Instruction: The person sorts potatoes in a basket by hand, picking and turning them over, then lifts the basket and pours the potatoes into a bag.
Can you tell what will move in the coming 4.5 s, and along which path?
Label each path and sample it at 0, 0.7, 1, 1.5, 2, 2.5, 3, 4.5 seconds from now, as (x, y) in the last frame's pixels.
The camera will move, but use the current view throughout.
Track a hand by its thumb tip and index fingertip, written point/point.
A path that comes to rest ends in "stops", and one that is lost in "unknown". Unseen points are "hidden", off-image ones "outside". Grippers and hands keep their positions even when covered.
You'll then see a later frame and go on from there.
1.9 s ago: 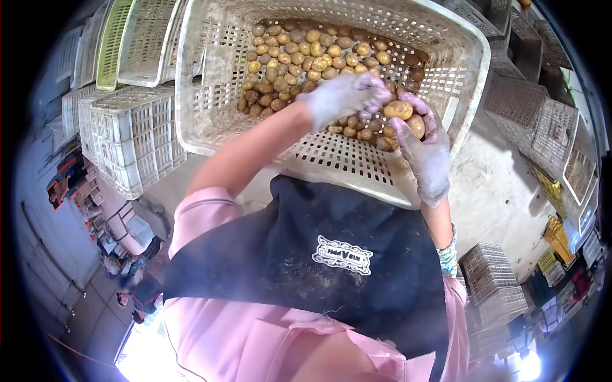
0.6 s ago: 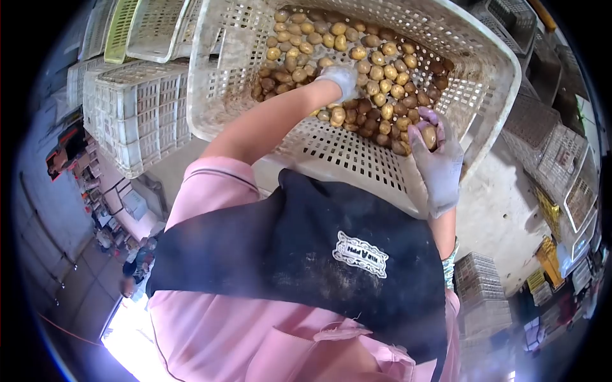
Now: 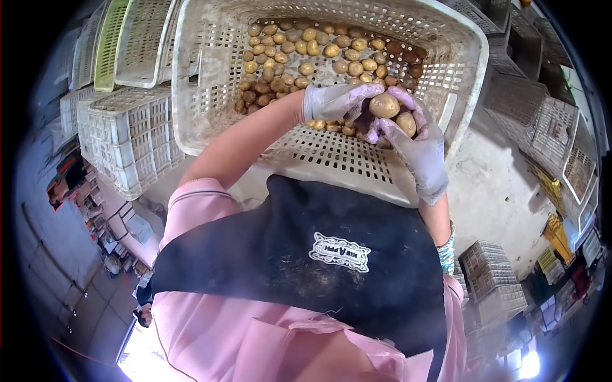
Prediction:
handful of potatoes: (395, 115) (403, 125) (438, 144) (457, 140) (511, 207) hidden hidden hidden
left hand: (383, 84)/(385, 124) (380, 96)/(377, 86) (281, 37)/(278, 47) (285, 85)/(286, 84) (292, 96)/(293, 84) (290, 81)/(297, 63) (373, 89)/(382, 81) (357, 106)/(350, 85)
right hand: (386, 121)/(395, 88) (382, 134)/(400, 101) (462, 151)/(452, 99) (486, 138)/(463, 91) (524, 216)/(524, 190) (571, 259)/(576, 240) (480, 126)/(491, 99) (364, 131)/(376, 87)

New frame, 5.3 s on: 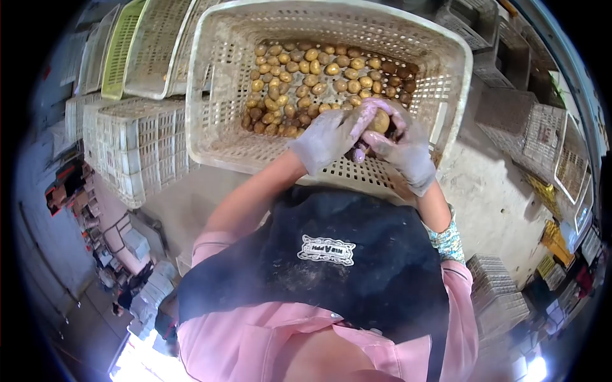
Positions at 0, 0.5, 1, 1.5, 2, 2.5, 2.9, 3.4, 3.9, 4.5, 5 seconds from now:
handful of potatoes: hidden hidden hidden hidden (371, 106) (400, 130) (395, 127) (381, 118) (399, 116) (394, 117) (390, 121)
left hand: (372, 116)/(359, 126) (342, 100)/(346, 111) (255, 51)/(260, 48) (297, 73)/(298, 67) (339, 67)/(337, 75) (264, 79)/(265, 76) (288, 87)/(291, 72) (314, 66)/(321, 41) (271, 82)/(273, 80) (290, 92)/(306, 76) (294, 59)/(301, 57)
right hand: (365, 133)/(368, 105) (584, 237)/(583, 226) (403, 99)/(401, 75) (391, 98)/(392, 79) (380, 107)/(371, 97) (396, 106)/(384, 98) (387, 101)/(377, 94) (385, 105)/(372, 92) (404, 89)/(391, 91) (399, 89)/(383, 90) (402, 117)/(386, 83)

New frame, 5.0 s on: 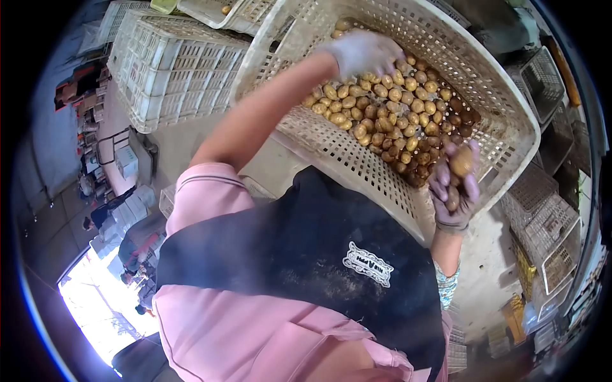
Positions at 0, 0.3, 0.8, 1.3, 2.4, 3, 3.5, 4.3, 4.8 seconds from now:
handful of potatoes: (458, 175) (467, 190) (467, 183) (449, 170) (450, 181) (464, 177) (466, 178) (460, 178) (448, 173)
left hand: (390, 60)/(395, 59) (359, 67)/(361, 63) (371, 95)/(366, 82) (427, 102)/(439, 121) (456, 157)/(462, 148) (325, 75)/(322, 73) (323, 89)/(314, 92) (368, 106)/(380, 105) (438, 158)/(434, 138)
right hand: (472, 179)/(470, 138) (480, 201)/(491, 153) (482, 186)/(488, 161) (443, 161)/(451, 140) (451, 172)/(438, 148) (476, 163)/(473, 144) (481, 163)/(478, 145) (461, 159)/(463, 147) (431, 161)/(446, 143)

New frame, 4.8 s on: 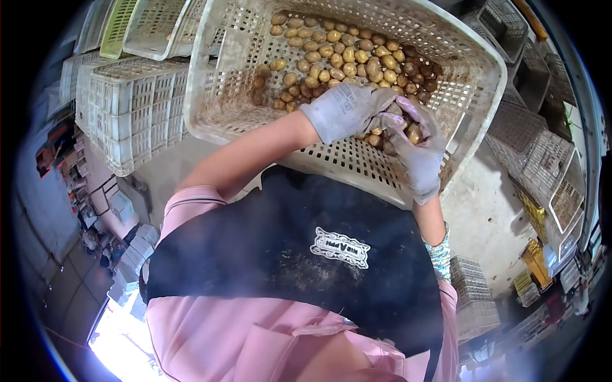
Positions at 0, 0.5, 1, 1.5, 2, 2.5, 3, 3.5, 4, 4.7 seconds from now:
handful of potatoes: (409, 132) (410, 125) (420, 138) (428, 137) (429, 133) (426, 133) (395, 115) (453, 104) (482, 44) (423, 98)
greenish yellow potato: hidden hidden hidden hidden hidden (305, 123) (364, 100) (366, 72) (368, 36) (392, 72)
left hand: (395, 119)/(387, 100) (315, 41)/(311, 40) (231, 83)/(234, 74) (287, 95)/(284, 88) (303, 109)/(297, 104) (310, 119)/(325, 120) (375, 102)/(389, 84) (353, 68)/(379, 51) (372, 55)/(375, 11) (377, 85)/(377, 75)
right hand: (387, 124)/(398, 101) (404, 120)/(412, 99) (425, 112)/(429, 97) (435, 110)/(440, 98) (437, 108)/(441, 96) (431, 107)/(434, 95) (383, 127)/(392, 92) (473, 84)/(452, 68) (466, 23)/outside (390, 94)/(400, 53)

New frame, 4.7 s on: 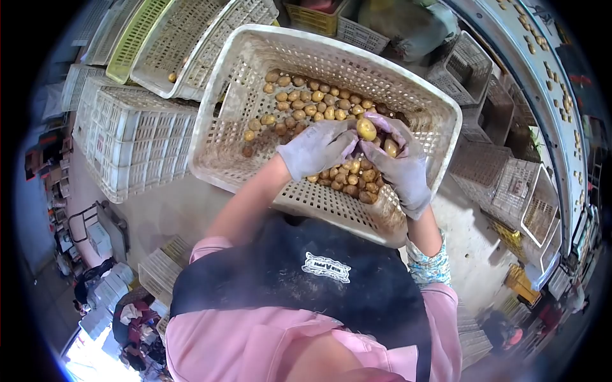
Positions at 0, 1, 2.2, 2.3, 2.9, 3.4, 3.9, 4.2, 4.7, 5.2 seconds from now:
handful of potatoes: (388, 147) (362, 160) (378, 179) (378, 179) (439, 190) (452, 214) (449, 247) hidden hidden hidden
greenish yellow potato: (366, 129) (350, 151) (383, 161) (382, 161) (451, 174) (468, 199) (452, 241) hidden hidden hidden
large oval potato: hidden hidden (316, 96) (327, 103) hidden hidden hidden hidden hidden hidden
left hand: (355, 140)/(355, 132) (338, 92)/(322, 95) (313, 110)/(328, 85) (329, 118)/(335, 91) outside (464, 214)/(479, 196) (342, 134)/(347, 126) (307, 137)/(309, 128) (331, 117)/(339, 103) (279, 135)/(282, 132)
right hand: (364, 146)/(372, 114) (343, 163)/(350, 140) (382, 168)/(378, 148) (381, 168)/(377, 148) (471, 187)/(452, 158) (468, 204)/(459, 189) (466, 249)/(467, 240) (541, 281)/(542, 272) (452, 170)/(466, 157) (390, 164)/(389, 149)

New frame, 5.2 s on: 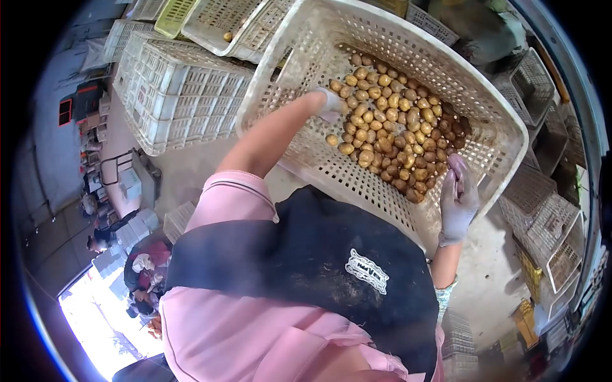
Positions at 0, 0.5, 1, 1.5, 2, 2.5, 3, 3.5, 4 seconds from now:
blemished tan potato: hidden hidden hidden hidden (445, 170) (453, 179) (461, 177) (459, 172) (455, 172)
left hand: (337, 112)/(341, 110) (322, 106)/(318, 104) (350, 131)/(360, 130) (370, 115)/(390, 119) (438, 178)/(441, 157) (445, 166)/(449, 158) (457, 184)/(469, 162) (455, 175)/(464, 158) (448, 162)/(448, 152)
right hand: (452, 173)/(455, 158) (451, 171)/(455, 157) (447, 169)/(449, 157) (450, 169)/(451, 157) (438, 180)/(454, 152) (442, 187)/(461, 160) (476, 176)/(447, 173) (475, 175)/(447, 170) (472, 175)/(443, 178)

